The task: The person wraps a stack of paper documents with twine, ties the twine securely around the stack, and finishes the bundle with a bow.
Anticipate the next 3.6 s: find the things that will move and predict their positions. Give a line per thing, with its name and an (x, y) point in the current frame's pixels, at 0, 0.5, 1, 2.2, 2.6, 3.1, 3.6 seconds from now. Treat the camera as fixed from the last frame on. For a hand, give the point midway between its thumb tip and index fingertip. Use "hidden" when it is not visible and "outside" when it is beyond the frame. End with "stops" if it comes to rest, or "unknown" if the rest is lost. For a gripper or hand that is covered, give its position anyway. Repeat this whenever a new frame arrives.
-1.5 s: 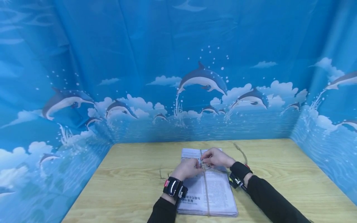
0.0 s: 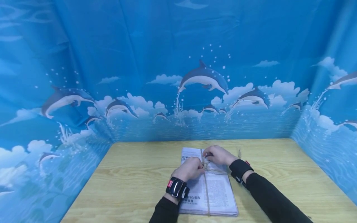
right hand: (204, 157) (206, 158) (207, 160) (205, 158) (206, 152) (206, 149) unknown

